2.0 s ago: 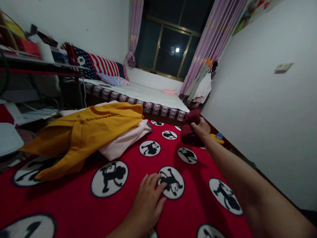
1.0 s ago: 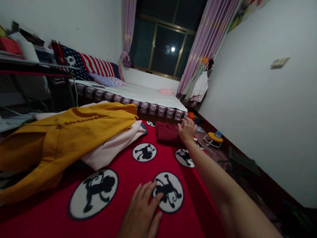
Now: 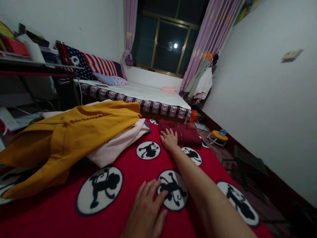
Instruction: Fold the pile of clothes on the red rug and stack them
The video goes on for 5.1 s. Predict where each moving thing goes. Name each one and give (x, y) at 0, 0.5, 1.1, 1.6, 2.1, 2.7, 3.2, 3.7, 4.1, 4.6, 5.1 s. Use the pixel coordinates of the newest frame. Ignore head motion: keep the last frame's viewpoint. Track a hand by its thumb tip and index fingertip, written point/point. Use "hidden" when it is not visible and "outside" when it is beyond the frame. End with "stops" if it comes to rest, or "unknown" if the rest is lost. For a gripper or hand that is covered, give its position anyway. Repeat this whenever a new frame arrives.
mustard yellow long-sleeved top: (77, 134) (77, 134) (77, 134) (79, 129) (95, 126) (123, 190) (149, 194) (146, 199) (142, 201) (143, 216) (181, 179)
left hand: (159, 209)/(168, 194) (159, 204)/(168, 194) (155, 212)/(160, 218) (86, 136)/(91, 123) (84, 124)/(76, 125) (184, 146)/(184, 130) (137, 214)/(135, 186) (124, 212)/(124, 212) (91, 194)/(93, 191) outside (120, 223)/(133, 194)
right hand: (160, 134)/(161, 131) (173, 143)/(177, 135) (160, 194)/(157, 182) (164, 192)/(158, 189) (164, 192)/(158, 190) (211, 194)/(192, 181) (181, 198)/(186, 182) (174, 205)/(177, 198) (202, 202)/(204, 194) (155, 222)/(152, 209) (225, 195)/(225, 191)

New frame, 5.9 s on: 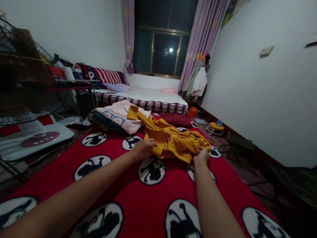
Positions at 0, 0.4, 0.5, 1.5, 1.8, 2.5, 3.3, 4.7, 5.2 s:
mustard yellow long-sleeved top: (174, 141) (159, 154) (157, 155) (159, 158) (159, 157) (159, 159) (158, 160) (161, 151) (161, 142)
left hand: (153, 152)/(158, 149) (118, 185)/(120, 178) (130, 168)/(125, 168) (146, 138)/(149, 136) (128, 131)/(129, 130) (146, 142)/(150, 143) (144, 137)/(149, 131) (125, 179)/(129, 155) (110, 166)/(122, 161)
right hand: (200, 144)/(202, 144) (197, 145)/(200, 146) (194, 142)/(197, 144) (172, 137)/(175, 139) (195, 131)/(196, 131) (175, 135)/(176, 131) (155, 121)/(155, 118) (196, 177)/(182, 163) (197, 158)/(193, 157)

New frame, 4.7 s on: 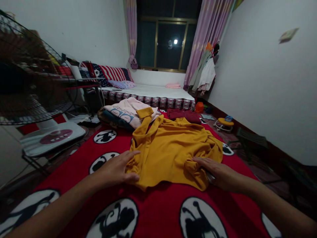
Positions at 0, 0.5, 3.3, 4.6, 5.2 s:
mustard yellow long-sleeved top: (171, 149) (170, 139) (168, 162) (171, 143) (169, 147)
left hand: (137, 175)/(139, 153) (122, 163)/(133, 158) (138, 127)/(138, 130) (153, 104)/(152, 102) (148, 193)/(161, 175)
right hand: (208, 176)/(192, 161) (209, 156)/(204, 155) (203, 132)/(207, 128) (206, 116)/(209, 111) (210, 172)/(209, 155)

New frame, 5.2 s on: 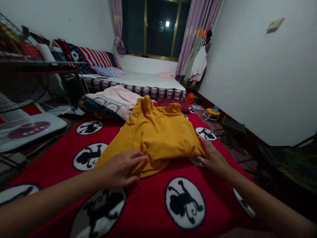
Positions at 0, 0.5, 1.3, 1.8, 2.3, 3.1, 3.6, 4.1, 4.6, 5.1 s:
mustard yellow long-sleeved top: (158, 136) (157, 137) (157, 125) (155, 141) (159, 132) (147, 136) (147, 136) (148, 137) (164, 150) (167, 147)
left hand: (136, 178)/(149, 162) (129, 173)/(143, 162) (131, 121)/(134, 121) (120, 162)/(125, 162) (163, 135)/(163, 125) (149, 142)/(148, 137) (139, 136)/(135, 128) unknown
right hand: (195, 156)/(195, 141) (222, 124)/(222, 121) (202, 131)/(195, 129) (198, 162)/(189, 156) (198, 136)/(191, 133) (177, 149)/(172, 149) (206, 144)/(199, 141) (201, 127)/(200, 129) (202, 121)/(199, 120) (187, 119)/(188, 119)

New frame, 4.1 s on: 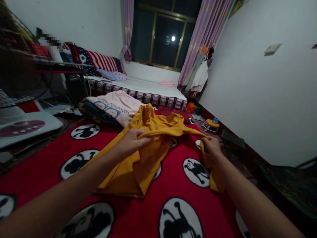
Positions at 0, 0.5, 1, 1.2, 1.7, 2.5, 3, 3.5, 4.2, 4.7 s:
mustard yellow long-sleeved top: (146, 147) (161, 161) (165, 157) (164, 156) (162, 152) (160, 155) (160, 155) (159, 155) (160, 153) (164, 155)
right hand: (201, 140)/(200, 142) (202, 134)/(199, 132) (187, 130)/(188, 129) (190, 125)/(192, 124) (181, 117)/(182, 115) (182, 149)/(181, 141) (198, 172)/(193, 163) (204, 206)/(195, 188) (201, 193)/(192, 183) (232, 182)/(217, 176)

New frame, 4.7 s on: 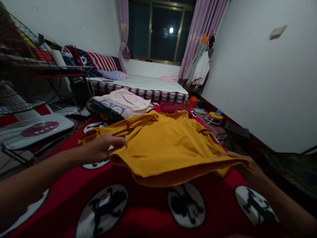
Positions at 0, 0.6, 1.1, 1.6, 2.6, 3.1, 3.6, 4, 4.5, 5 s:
mustard yellow long-sleeved top: (168, 145) (166, 154) (166, 154) (164, 152) (161, 154) (161, 156) (167, 157) (166, 157) (165, 158) (180, 157)
right hand: (231, 162)/(217, 160) (210, 163)/(200, 159) (174, 140)/(173, 132) (174, 135)/(173, 131) (167, 138)/(165, 133) (167, 137)/(165, 135) (190, 128)/(188, 127) (176, 134)/(174, 132) (170, 118)/(169, 118) (181, 121)/(181, 119)

